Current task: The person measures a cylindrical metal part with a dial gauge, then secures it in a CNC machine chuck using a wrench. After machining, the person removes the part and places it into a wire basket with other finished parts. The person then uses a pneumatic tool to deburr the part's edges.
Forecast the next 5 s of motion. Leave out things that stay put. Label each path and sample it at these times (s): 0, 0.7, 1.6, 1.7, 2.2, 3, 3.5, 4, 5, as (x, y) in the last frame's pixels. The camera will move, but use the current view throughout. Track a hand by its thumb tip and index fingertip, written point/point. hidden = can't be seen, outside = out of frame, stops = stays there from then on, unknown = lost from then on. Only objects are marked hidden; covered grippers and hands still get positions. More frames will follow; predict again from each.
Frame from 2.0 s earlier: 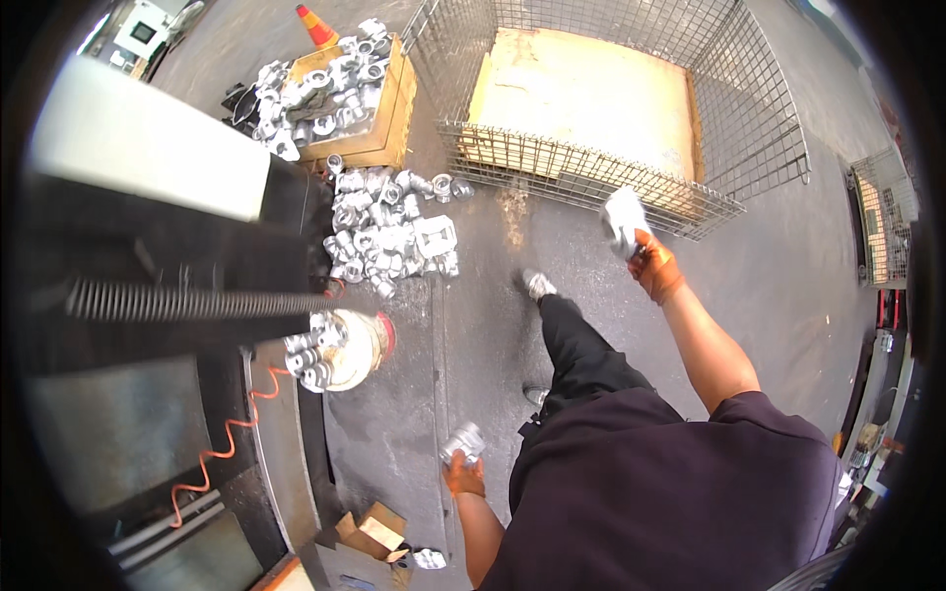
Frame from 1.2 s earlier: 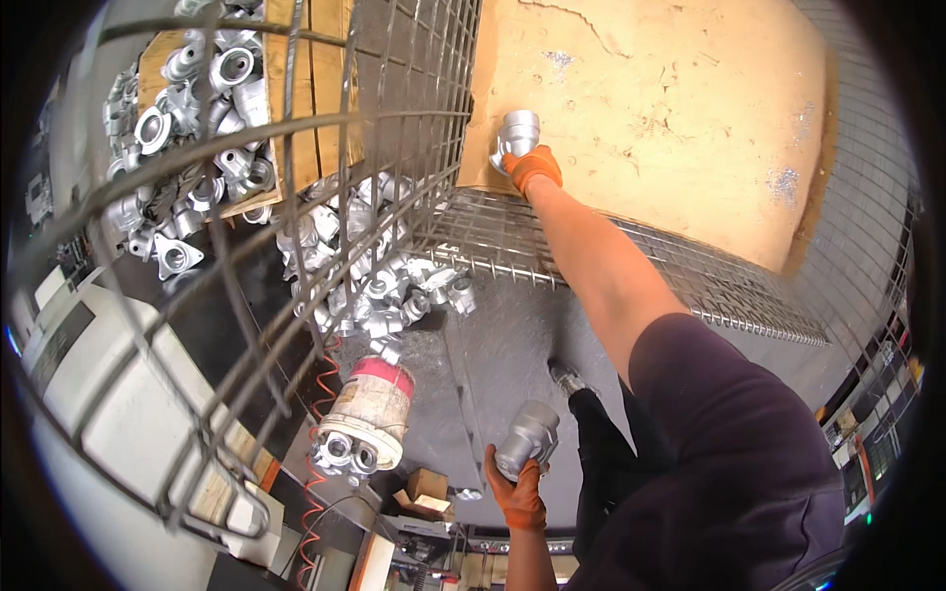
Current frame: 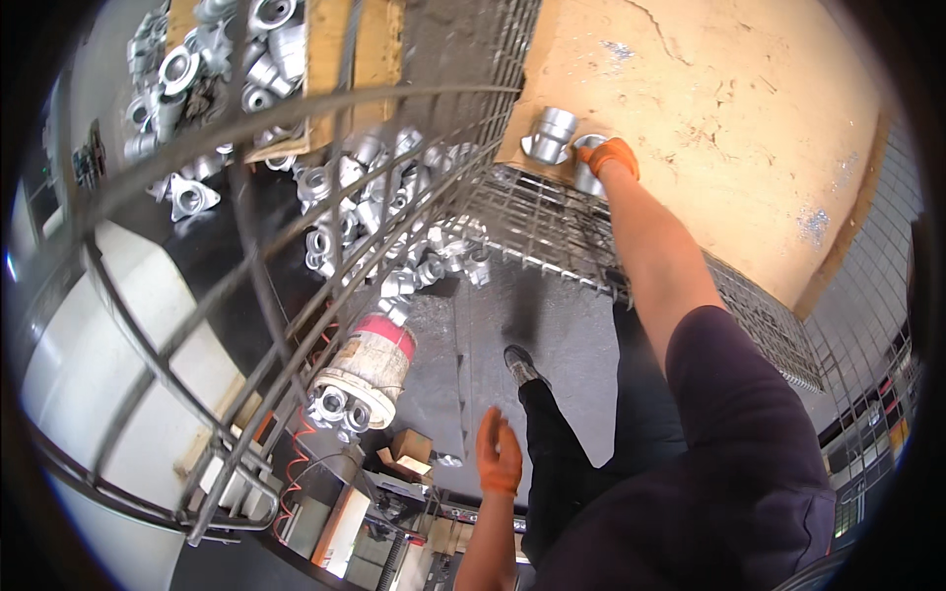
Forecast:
silver cast metal elbow housing: hidden hidden (336, 374) (339, 369) (378, 428) (712, 459) (703, 210) (637, 171) (627, 181)
silver cast metal elbow housing: hidden hidden hidden hidden (408, 443) (482, 472) (537, 462) (557, 439) (702, 277)
left hand: (506, 429)/(494, 412) (434, 477)/(428, 471) (365, 411)/(346, 405) (368, 400)/(346, 395) (418, 446)/(398, 441) (495, 476)/(459, 470) (555, 468)/(512, 456) (583, 453)/(528, 437) (723, 305)/(674, 255)
right hand: (582, 151)/(605, 157) (548, 234)/(562, 227) (347, 387)/(326, 376) (345, 380)/(326, 370) (385, 443)/(381, 425) (732, 492)/(721, 453) (704, 218)/(705, 222) (615, 182)/(634, 189) (770, 290)/(742, 248)

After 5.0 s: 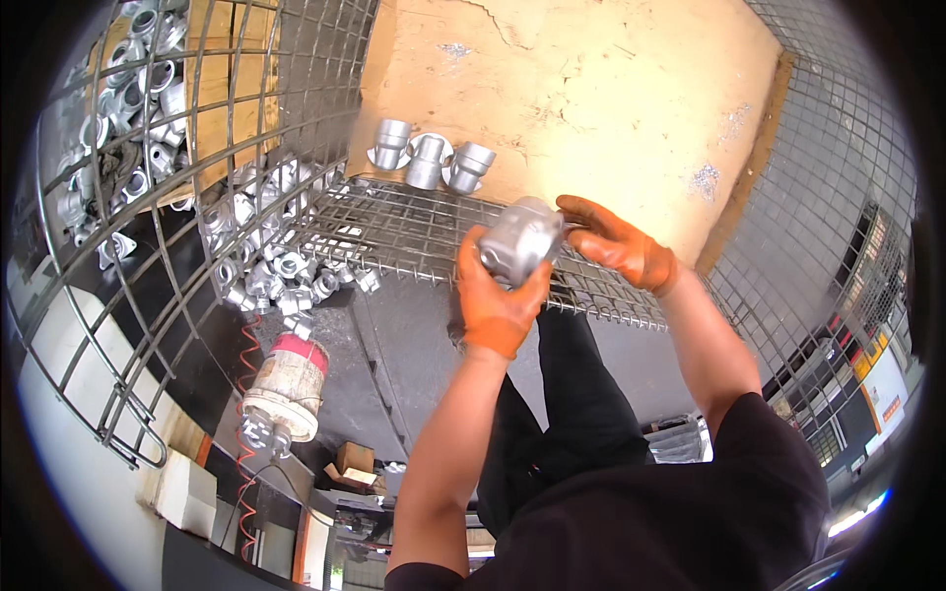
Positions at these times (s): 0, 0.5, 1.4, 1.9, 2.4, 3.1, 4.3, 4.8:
silver cast metal elbow housing: (520, 241) (578, 245) (515, 176) hidden hidden hidden hidden hidden
silver cast metal elbow housing: (249, 402) (249, 402) (249, 402) (249, 402) (249, 402) (257, 401) outside outside
silver cast metal elbow housing: (278, 439) (278, 439) (278, 439) (278, 439) (278, 439) (277, 432) (375, 531) (404, 547)
left hand: (548, 264)/(489, 226) (553, 265)/(548, 199) (456, 432)/(436, 423) (479, 483)/(473, 480) (447, 482)/(438, 478) (281, 436)/(281, 428) (392, 532)/(381, 530) (420, 550)/(408, 543)
right hand: (592, 239)/(567, 206) (602, 217)/(562, 212) (514, 177)/(527, 175) (511, 210)/(507, 207) (362, 428)/(338, 411) (250, 399)/(247, 395) outside/(370, 587) outside

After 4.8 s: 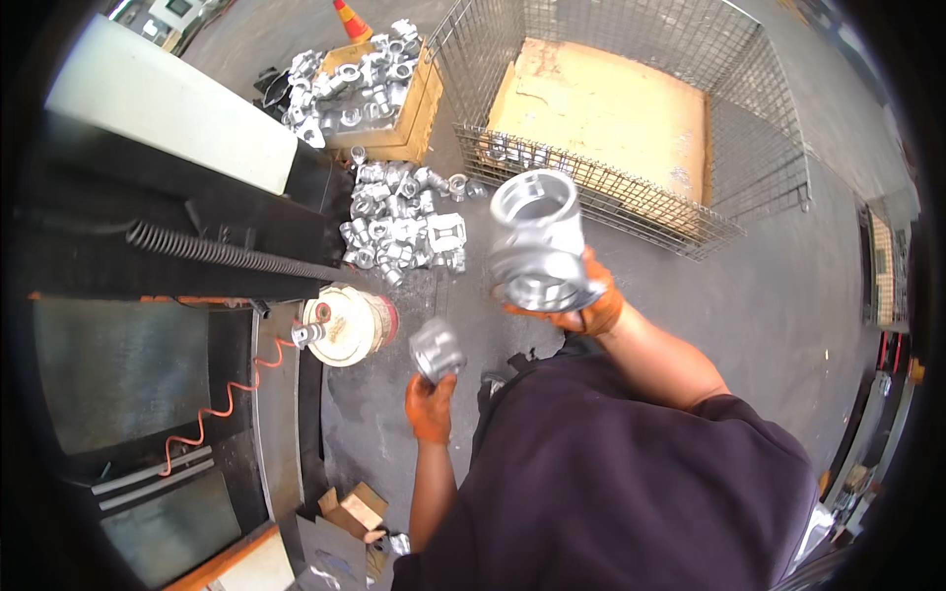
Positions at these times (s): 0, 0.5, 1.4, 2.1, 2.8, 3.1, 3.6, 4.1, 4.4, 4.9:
silver cast metal elbow housing: (540, 241) (691, 143) (596, 178) (581, 170) (581, 170) (581, 170) (581, 170) (581, 170) (581, 170) hidden
silver cast metal elbow housing: (436, 350) (506, 153) (531, 217) (571, 129) (608, 112) (612, 152) (610, 185) (602, 188) (603, 183) hidden
left hand: (452, 376)/(439, 366) (495, 208)/(486, 182) (537, 220)/(528, 225) (584, 148)/(577, 132) (608, 129)/(610, 111) (599, 158)/(586, 143) (555, 310)/(540, 312) (567, 354)/(554, 358) (554, 367)/(543, 371) (528, 455)/(521, 458)
right hand: (584, 245)/(523, 239) (709, 156)/(683, 149) (591, 177)/(600, 188) (595, 139)/(594, 149) (623, 112)/(601, 128) (617, 151)/(615, 168) (611, 194)/(621, 193) (615, 185)/(600, 182) (616, 176)/(611, 169) (553, 229)/(557, 222)

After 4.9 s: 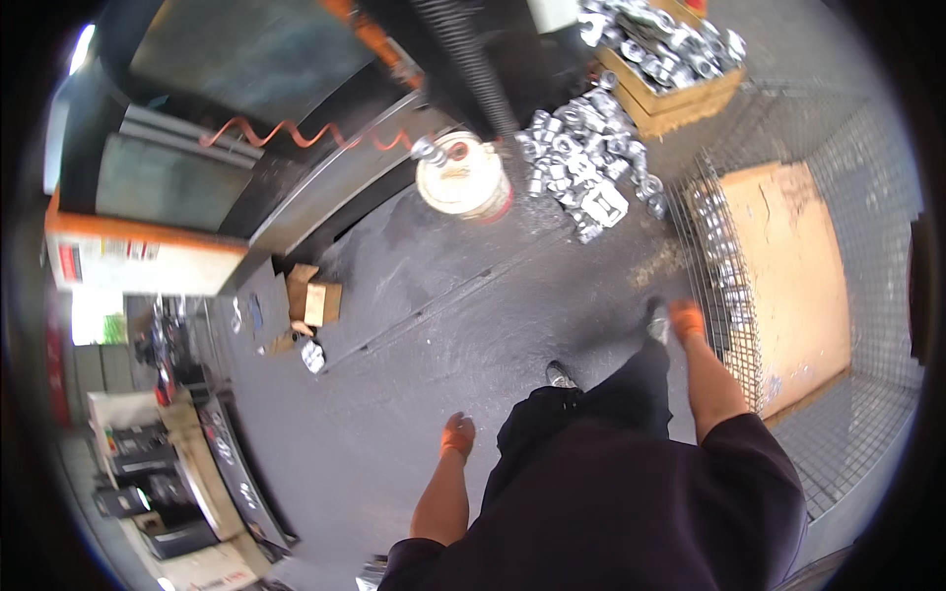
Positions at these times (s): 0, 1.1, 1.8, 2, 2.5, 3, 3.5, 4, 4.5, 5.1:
silver cast metal elbow housing: (429, 151) (412, 164) (218, 269) (206, 303) (193, 354) (191, 367) (199, 387) (215, 402) (353, 480) (296, 479)
left hand: (470, 417)/(463, 411) (413, 390)/(415, 391) (213, 273)/(204, 274) (200, 311)/(187, 310) (186, 359)/(174, 351) (182, 376)/(171, 361) (184, 397)/(176, 379) (230, 395)/(222, 395) (356, 469)/(368, 479) (298, 471)/(310, 479)
right hand: (676, 305)/(683, 302) (422, 169)/(434, 162) (263, 269)/(258, 275) (252, 291)/(248, 294) (232, 311)/(227, 305) (229, 324)/(222, 312) (240, 361)/(233, 354) (272, 349)/(275, 340) (378, 284)/(385, 282) (262, 363)/(268, 359)

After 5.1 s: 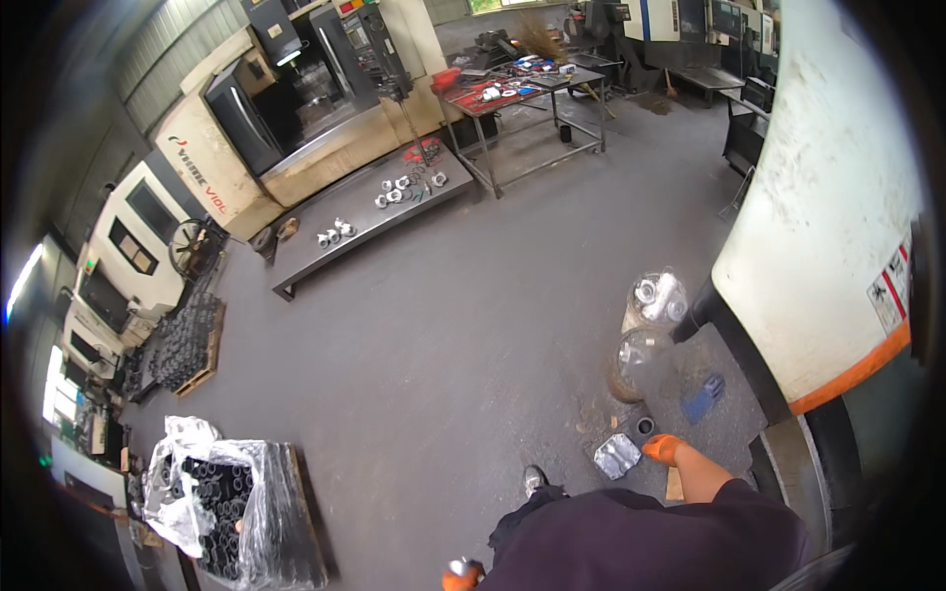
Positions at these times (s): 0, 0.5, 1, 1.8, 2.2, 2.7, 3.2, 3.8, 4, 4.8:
silver cast metal elbow housing: (464, 569) (429, 352) (437, 356) (470, 138) (462, 130) (458, 121) (444, 125) (395, 167) (386, 190) (386, 223)
left hand: (478, 561)/(462, 564) (442, 356)/(419, 355) (447, 350)/(430, 366) (475, 139)/(466, 140) (470, 129)/(461, 132) (464, 119)/(457, 122) (450, 124)/(442, 127) (403, 164)/(393, 169) (392, 188)/(383, 192) (391, 219)/(385, 226)
right hand: (644, 449)/(645, 449) (645, 409)/(644, 411) (572, 228)/(575, 236) (602, 226)/(601, 231) (568, 157)/(571, 159) (520, 126)/(525, 131) (450, 118)/(451, 125) (434, 156)/(438, 161) (435, 176)/(441, 179) (427, 196)/(434, 197)

